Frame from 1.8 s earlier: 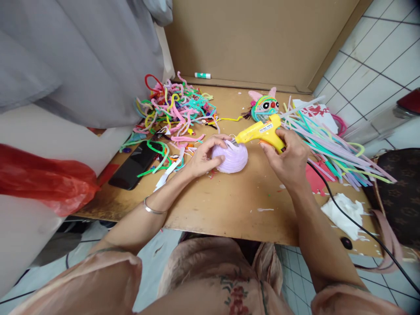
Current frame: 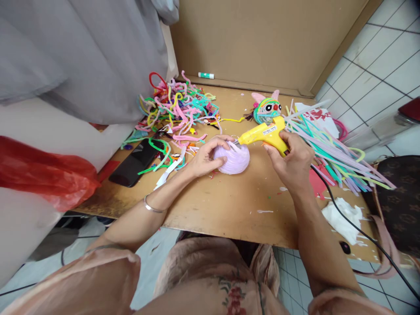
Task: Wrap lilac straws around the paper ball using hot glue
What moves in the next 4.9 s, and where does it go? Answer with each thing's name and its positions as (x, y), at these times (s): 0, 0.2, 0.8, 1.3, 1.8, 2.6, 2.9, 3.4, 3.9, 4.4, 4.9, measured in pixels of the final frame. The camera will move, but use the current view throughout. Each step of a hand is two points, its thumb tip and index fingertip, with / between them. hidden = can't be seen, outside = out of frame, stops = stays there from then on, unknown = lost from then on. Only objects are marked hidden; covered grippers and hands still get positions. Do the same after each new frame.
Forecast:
yellow hot glue gun: (266, 134) (267, 134) (267, 149) stops
lilac pipe cleaner straw: (234, 147) (234, 147) (234, 146) (260, 138) (274, 136) (274, 141) (275, 141) (274, 142) (273, 144) (271, 149) (272, 155)
left hand: (228, 161)/(228, 152) (227, 161)/(228, 152) (226, 160)/(226, 152) (225, 161)/(229, 153) (227, 162)/(229, 154) (227, 163)/(229, 155) (228, 162)/(228, 155) (228, 163)/(227, 152) (227, 161)/(231, 152) (224, 159)/(235, 157) (228, 161)/(231, 152)
right hand: (265, 145)/(272, 139) (265, 145)/(273, 140) (266, 152)/(276, 151) (233, 143)/(229, 145) (240, 145)/(246, 148) (240, 152)/(247, 154) (240, 153)/(246, 157) (238, 155)/(245, 158) (237, 152)/(244, 158) (240, 153)/(243, 159) (238, 154)/(241, 161)

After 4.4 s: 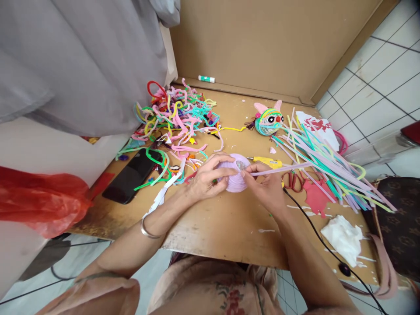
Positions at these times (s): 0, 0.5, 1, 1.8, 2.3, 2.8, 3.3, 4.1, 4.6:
lilac wrapped paper ball: (236, 173) (235, 172) (233, 172) (232, 173) (230, 172) (227, 169) (227, 169) (227, 172) (226, 176)
lilac pipe cleaner straw: (276, 171) (276, 178) (274, 180) (275, 173) (265, 171) (247, 174) (209, 169) (208, 185) (205, 183)
left hand: (226, 177)/(237, 176) (230, 180)/(233, 172) (228, 179)/(234, 176) (232, 178)/(237, 164) (230, 177)/(236, 165) (225, 190)/(224, 161) (228, 190)/(224, 159) (225, 193)/(228, 165) (226, 193)/(227, 165)
right hand: (242, 173)/(245, 179) (241, 173)/(244, 181) (239, 173)/(242, 181) (240, 170)/(242, 176) (235, 170)/(238, 171) (233, 181)/(239, 153) (230, 181)/(242, 166) (218, 177)/(236, 152) (228, 178)/(227, 161)

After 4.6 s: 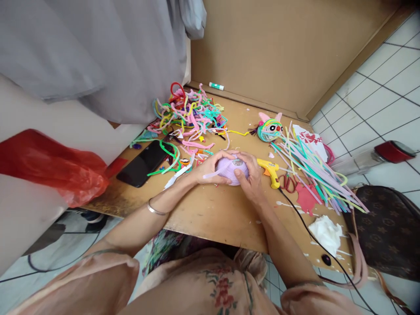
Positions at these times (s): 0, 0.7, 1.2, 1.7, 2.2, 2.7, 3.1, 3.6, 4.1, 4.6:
lilac pipe cleaner straw: (213, 174) (213, 170) (217, 176) (221, 178) (215, 171) (214, 172) (224, 179) (264, 161) stops
left hand: (231, 185)/(234, 161) (232, 184)/(234, 160) (232, 186)/(235, 161) (233, 187)/(238, 162) (233, 186)/(238, 161) (233, 186)/(238, 161) (232, 186)/(241, 163) (234, 188)/(241, 164) (234, 189)/(241, 164) (234, 170)/(239, 164)
right hand: (235, 171)/(234, 158) (228, 171)/(232, 155) (232, 170)/(236, 158) (232, 170)/(233, 159) (231, 171)/(232, 156) (231, 171)/(235, 153) (225, 176)/(231, 159) (245, 164)/(244, 167) (247, 165)/(247, 167) (245, 166)/(244, 170)

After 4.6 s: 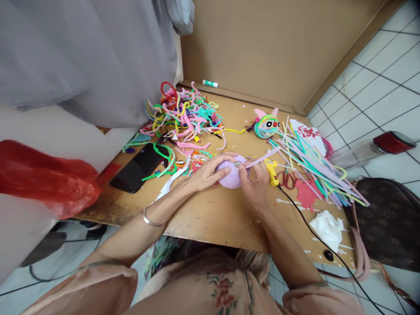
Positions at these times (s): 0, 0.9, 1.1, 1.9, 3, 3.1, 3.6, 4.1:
lilac pipe cleaner straw: (261, 158) (259, 164) (258, 164) (257, 164) (258, 163) (258, 163) (259, 173) (263, 174)
right hand: (242, 166)/(242, 169) (240, 168)/(238, 170) (239, 169)/(237, 170) (240, 169)/(238, 170) (239, 169)/(237, 171) (239, 169)/(237, 170) (264, 172)/(265, 163) (265, 169)/(274, 169)

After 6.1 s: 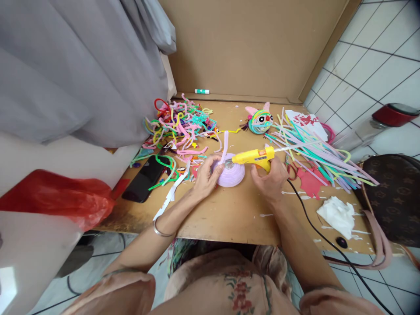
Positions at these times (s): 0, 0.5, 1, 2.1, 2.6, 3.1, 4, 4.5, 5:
yellow hot glue gun: (257, 157) (255, 157) (255, 157) (254, 156) (254, 157) (269, 155) (273, 163) stops
lilac pipe cleaner straw: (225, 147) (228, 147) (233, 147) (233, 145) (233, 145) (232, 144) (255, 158) stops
left hand: (223, 165)/(223, 161) (223, 165)/(224, 162) (223, 164)/(224, 161) (223, 164)/(223, 162) (222, 164)/(223, 162) (222, 164)/(222, 161) (227, 169)/(228, 165) stops
right hand: (254, 165)/(261, 161) (255, 165)/(261, 161) (259, 164)/(262, 162) (259, 165)/(261, 164) (258, 165)/(260, 164) (264, 161)/(273, 162) (233, 165)/(231, 169) (237, 165)/(235, 169) (237, 165)/(236, 169)

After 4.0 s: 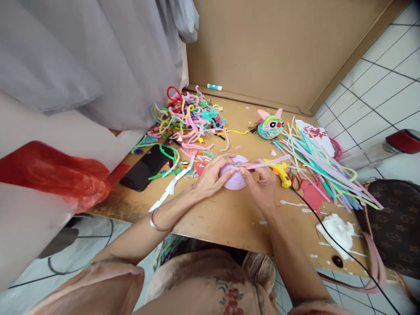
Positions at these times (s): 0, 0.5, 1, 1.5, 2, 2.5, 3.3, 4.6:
lilac pipe cleaner straw: (266, 164) (266, 164) (267, 163) (266, 162) (264, 162) (262, 175) stops
right hand: (242, 167)/(238, 171) (245, 169)/(242, 172) (245, 168)/(242, 172) (247, 168)/(243, 172) (245, 168)/(243, 172) (236, 175)/(241, 159) (233, 177)/(233, 163) (234, 176)/(234, 161)

